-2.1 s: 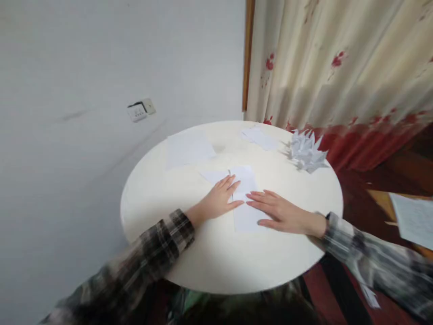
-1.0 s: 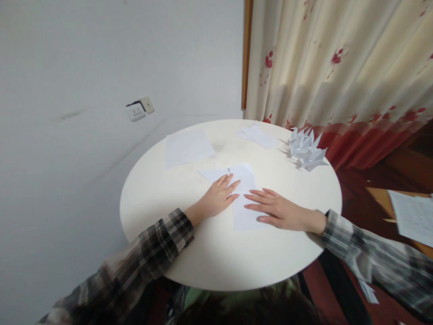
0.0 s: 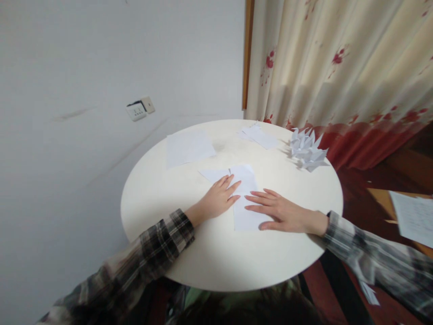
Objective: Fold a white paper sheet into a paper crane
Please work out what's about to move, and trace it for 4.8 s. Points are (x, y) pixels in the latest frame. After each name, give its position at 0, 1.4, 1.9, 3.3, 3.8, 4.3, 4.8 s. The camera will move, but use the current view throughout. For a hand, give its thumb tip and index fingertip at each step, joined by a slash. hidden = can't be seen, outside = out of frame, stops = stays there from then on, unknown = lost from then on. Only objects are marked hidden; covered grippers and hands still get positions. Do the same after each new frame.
white paper sheet with triangular fold: (243, 190) (250, 219) (251, 219) (250, 216) (245, 212) (246, 210) (242, 213)
left hand: (238, 197)/(240, 183) (243, 223)/(246, 201) (243, 222)/(246, 201) (244, 219)/(246, 198) (243, 197)/(237, 189) (246, 201)/(252, 197) (251, 211)/(261, 208)

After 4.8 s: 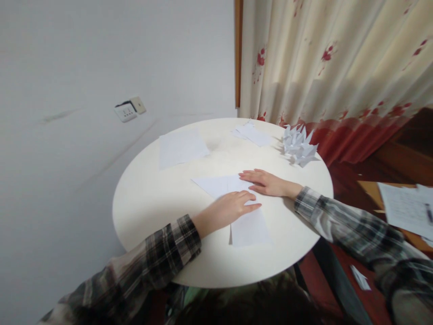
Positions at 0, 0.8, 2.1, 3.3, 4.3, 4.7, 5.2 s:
white paper sheet with triangular fold: (242, 211) (239, 199) (237, 191) (239, 195) (238, 207) stops
left hand: (250, 210)/(260, 206) (257, 240)/(272, 240) (253, 207)/(255, 201) (258, 213)/(259, 207) (226, 186)/(233, 174) (235, 191)/(228, 169) (221, 180)/(225, 169)
right hand: (250, 189)/(238, 180) (249, 189)/(238, 179) (249, 192)/(242, 171) (249, 170)/(249, 162) (245, 185)/(241, 177) (243, 197)/(233, 175) (245, 194)/(237, 176)

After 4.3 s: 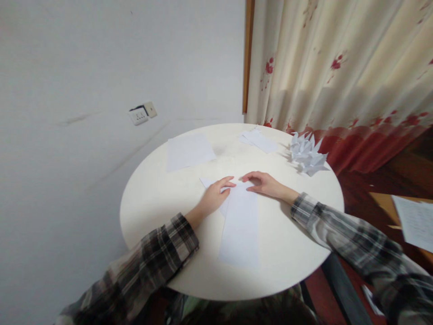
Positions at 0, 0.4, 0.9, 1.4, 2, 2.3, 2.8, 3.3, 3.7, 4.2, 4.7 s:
white paper sheet with triangular fold: (239, 212) (238, 212) (238, 212) (236, 209) (250, 213) (249, 213) (252, 211) (246, 209) (240, 208) (247, 222) (247, 219)
left hand: (227, 190)/(235, 178) (236, 196)/(230, 173) (223, 184)/(227, 173) (237, 197)/(242, 184) (232, 201)/(254, 201) (234, 201)/(252, 199) (253, 229)/(252, 199) (247, 206)/(252, 188) (221, 179)/(221, 168) (238, 205)/(237, 191) (237, 206)/(236, 192)
right hand: (247, 190)/(243, 181) (244, 202)/(235, 179) (246, 199)/(239, 181) (260, 165)/(243, 179) (265, 158)/(261, 178) (264, 158)/(262, 178) (254, 176)/(264, 180) (265, 164)/(249, 164) (251, 215)/(240, 193) (250, 215)/(239, 197) (254, 192)/(246, 190)

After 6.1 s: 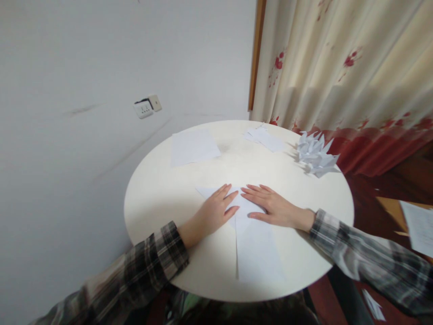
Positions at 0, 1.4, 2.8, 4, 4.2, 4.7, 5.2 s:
white paper sheet with triangular fold: (250, 227) (245, 213) (250, 218) stops
left hand: (238, 208)/(238, 193) (236, 200)/(241, 192) (249, 209)/(256, 197) stops
right hand: (250, 219)/(240, 196) (255, 206)/(245, 187) (262, 200)/(256, 199) (271, 224)/(264, 222) (275, 229)/(267, 227) (282, 241)/(272, 238) (290, 254)/(278, 250)

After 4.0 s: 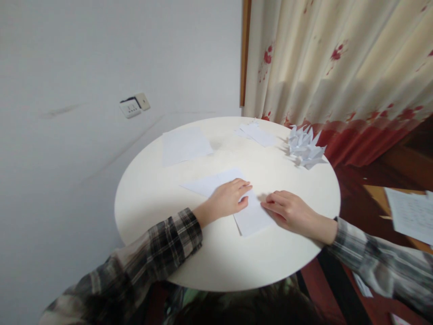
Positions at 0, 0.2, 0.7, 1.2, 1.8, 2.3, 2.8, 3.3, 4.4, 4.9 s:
white paper sheet with triangular fold: (250, 203) (250, 203) (250, 205) (250, 205) (241, 188) (253, 191) (255, 185) (255, 187) (256, 190) (256, 190)
left hand: (246, 198)/(253, 189) (246, 198)/(253, 189) (246, 198)/(253, 190) (246, 197)/(253, 189) (239, 207)/(254, 217) (233, 204)/(242, 205) (234, 197)/(245, 198) (232, 199)/(245, 198) stops
right hand: (268, 209)/(262, 208) (272, 213)/(265, 212) (279, 223)/(269, 221) (285, 233)/(276, 231) (284, 216)/(269, 213) (267, 222)/(255, 213) (256, 208)/(242, 208) (262, 211)/(251, 211) (287, 221)/(273, 220) (296, 226)/(280, 224)

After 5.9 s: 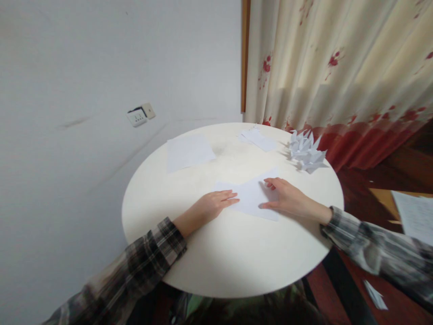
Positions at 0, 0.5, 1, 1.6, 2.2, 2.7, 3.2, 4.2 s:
white paper sheet with triangular fold: (250, 195) (245, 193) (241, 172) (248, 171) (272, 199) (266, 214) (257, 229) (257, 229)
left hand: (227, 203)/(239, 201) (218, 185)/(211, 162) (223, 202)/(225, 177) (226, 170)/(222, 161) (221, 179)/(217, 185) (215, 190)/(221, 188) unknown
right hand: (262, 205)/(263, 183) (260, 198)/(269, 194) (264, 164)/(272, 161) (273, 169)/(268, 165) (277, 169)/(272, 167) (276, 183)/(272, 184) (273, 201)/(262, 205) (246, 198)/(248, 204)

